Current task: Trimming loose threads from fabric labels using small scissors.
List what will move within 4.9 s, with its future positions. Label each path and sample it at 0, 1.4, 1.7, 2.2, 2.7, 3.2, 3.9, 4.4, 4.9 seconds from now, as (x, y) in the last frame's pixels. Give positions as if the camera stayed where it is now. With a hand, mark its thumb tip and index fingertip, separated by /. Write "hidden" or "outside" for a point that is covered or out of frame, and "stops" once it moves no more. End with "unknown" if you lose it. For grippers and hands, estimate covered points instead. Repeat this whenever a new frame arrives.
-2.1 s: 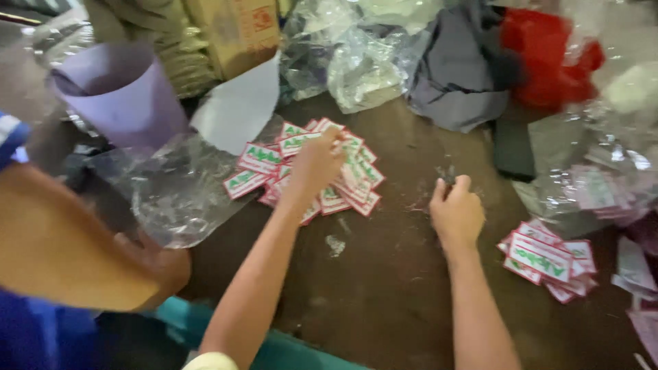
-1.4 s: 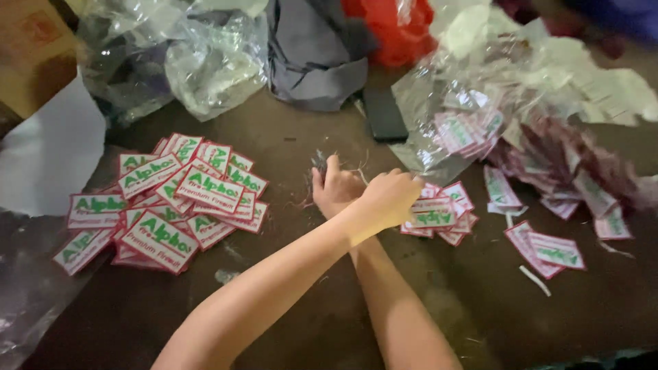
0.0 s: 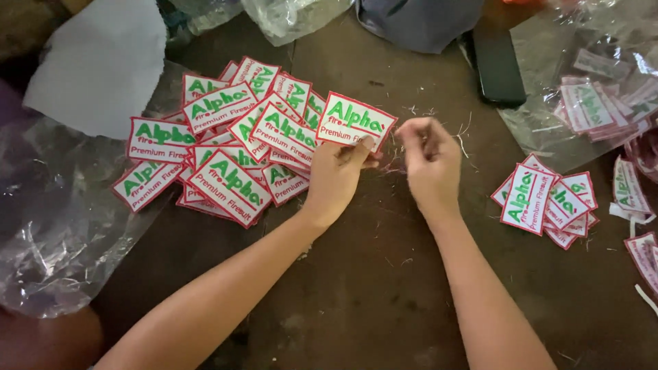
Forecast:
small dark thread scissors: hidden (401, 130) (398, 134) (396, 136) (395, 134) (399, 135) (400, 130) (382, 138) (401, 132)
left hand: (373, 138)/(375, 143) (361, 134)/(369, 149) (362, 135)/(368, 147) (364, 138)/(371, 152) (360, 140)/(365, 146) (368, 137)/(375, 147) (361, 129)/(368, 141) stops
right hand: (402, 129)/(396, 136) (393, 140)/(405, 129) (390, 145)/(405, 132) (392, 144)/(405, 141) (387, 146)/(404, 132) (392, 144)/(404, 141) (390, 140)/(410, 136) (380, 150)/(400, 146) (391, 139)/(413, 135)

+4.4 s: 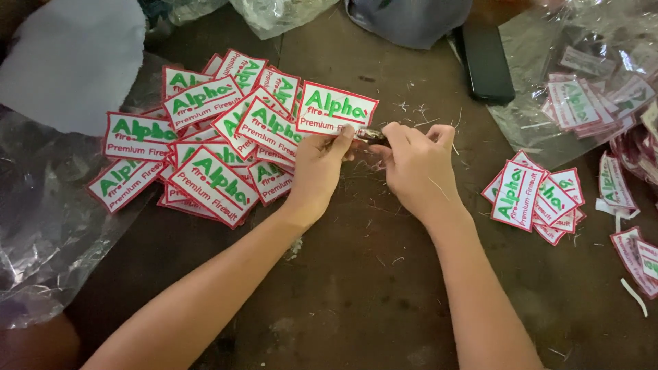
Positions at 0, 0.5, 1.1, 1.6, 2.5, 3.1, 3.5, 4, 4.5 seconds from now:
red-edged Alpha fabric label: (336, 112) (336, 114) (337, 114) (335, 119) (333, 118) (332, 117) (337, 118) (355, 130) (366, 134)
small dark thread scissors: (372, 136) (391, 130) (385, 129) (381, 130) (377, 134) (380, 127) (380, 128) (380, 131) (401, 123)
left hand: (349, 126)/(356, 142) (350, 128)/(357, 142) (349, 130)/(355, 138) (357, 130)/(353, 128) (350, 134)/(353, 139) (350, 133)/(351, 133) (354, 135)/(352, 130) (336, 126)/(346, 142) (354, 131)/(364, 134)
right hand: (370, 148)/(390, 143) (381, 136)/(403, 133) (375, 140)/(398, 135) (373, 140)/(395, 137) (371, 141)/(388, 139) (374, 138)/(396, 139) (372, 138)/(394, 135) (370, 143)/(392, 127) (398, 128)/(411, 117)

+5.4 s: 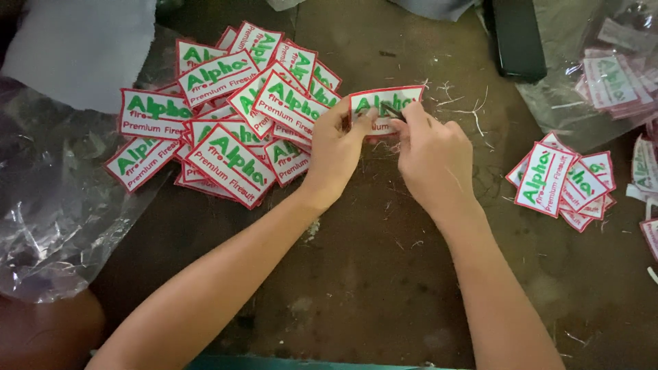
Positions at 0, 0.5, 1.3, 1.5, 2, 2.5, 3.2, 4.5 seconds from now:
red-edged Alpha fabric label: (386, 111) (388, 104) (394, 95) stops
left hand: (371, 109)/(376, 101) (358, 102)/(373, 98) (366, 114)/(374, 113) (364, 112)/(374, 105) (372, 113)/(379, 104) (373, 110)/(380, 102) (369, 112)/(379, 104) (376, 112)/(381, 101)

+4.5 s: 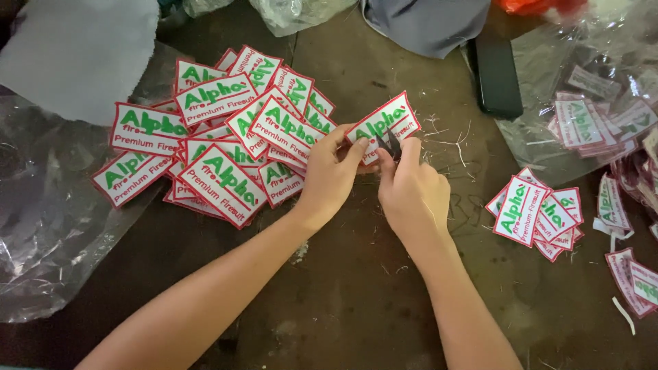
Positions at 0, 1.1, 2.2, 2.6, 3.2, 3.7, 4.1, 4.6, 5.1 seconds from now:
red-edged Alpha fabric label: (383, 127) (385, 128) (379, 150) (373, 153) (375, 157) (386, 137) stops
small dark thread scissors: (390, 145) (391, 145) (401, 143) (395, 148) (391, 147) (404, 144) (388, 147) (386, 143) (384, 143)
right hand: (379, 153)/(402, 153) (381, 152)/(404, 153) (387, 153)/(413, 151) (382, 158)/(408, 157) (384, 158)/(403, 162) (391, 151)/(415, 143) (378, 158)/(400, 155) (383, 154)/(393, 152) (382, 155)/(390, 156)

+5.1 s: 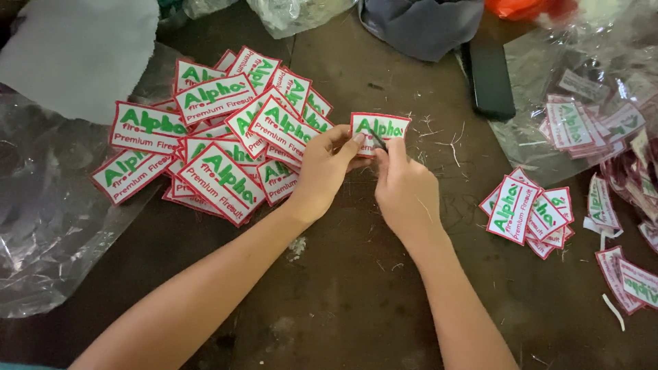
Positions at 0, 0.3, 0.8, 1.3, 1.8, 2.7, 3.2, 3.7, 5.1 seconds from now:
red-edged Alpha fabric label: (379, 135) (384, 131) (386, 131) (388, 131) (396, 132) (390, 127) (396, 129) (390, 142) (363, 116)
small dark thread scissors: (379, 142) (382, 144) (383, 143) (380, 143) (386, 140) (381, 142) (401, 133) (430, 141) (381, 139)
left hand: (362, 135)/(371, 133) (354, 134)/(368, 131) (357, 131)/(366, 126) (355, 127)/(366, 126) (366, 143)/(373, 133) (367, 142)/(374, 130) (359, 139)/(366, 121) (383, 151)/(372, 121) (350, 131)/(352, 123)
right hand: (377, 153)/(386, 154) (372, 155)/(393, 150) (375, 154)/(394, 148) (372, 154)/(393, 149) (382, 150)/(401, 145) (381, 150)/(397, 152) (391, 144)/(413, 143) (392, 144)/(406, 159) (376, 150)/(390, 152)

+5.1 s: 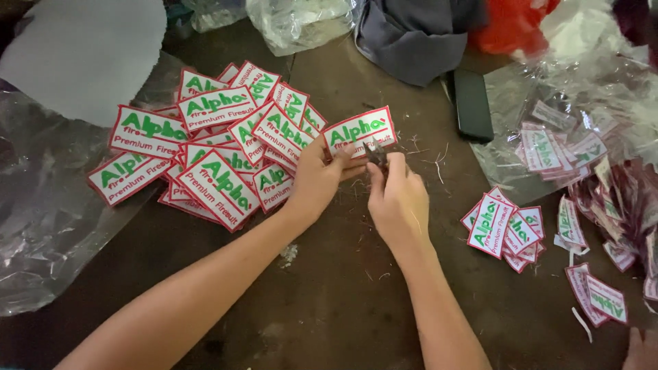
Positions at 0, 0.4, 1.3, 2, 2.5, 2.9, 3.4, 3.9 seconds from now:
red-edged Alpha fabric label: (360, 134) (359, 130) (367, 136) (377, 151) (373, 157) (370, 154) (371, 146) (370, 131)
left hand: (347, 148)/(349, 140) (347, 143)/(349, 139) (342, 142)/(352, 149) (347, 142)/(355, 145) (351, 142)/(355, 141) (348, 139)/(354, 139) (344, 135)/(349, 136) (340, 133)/(346, 134)

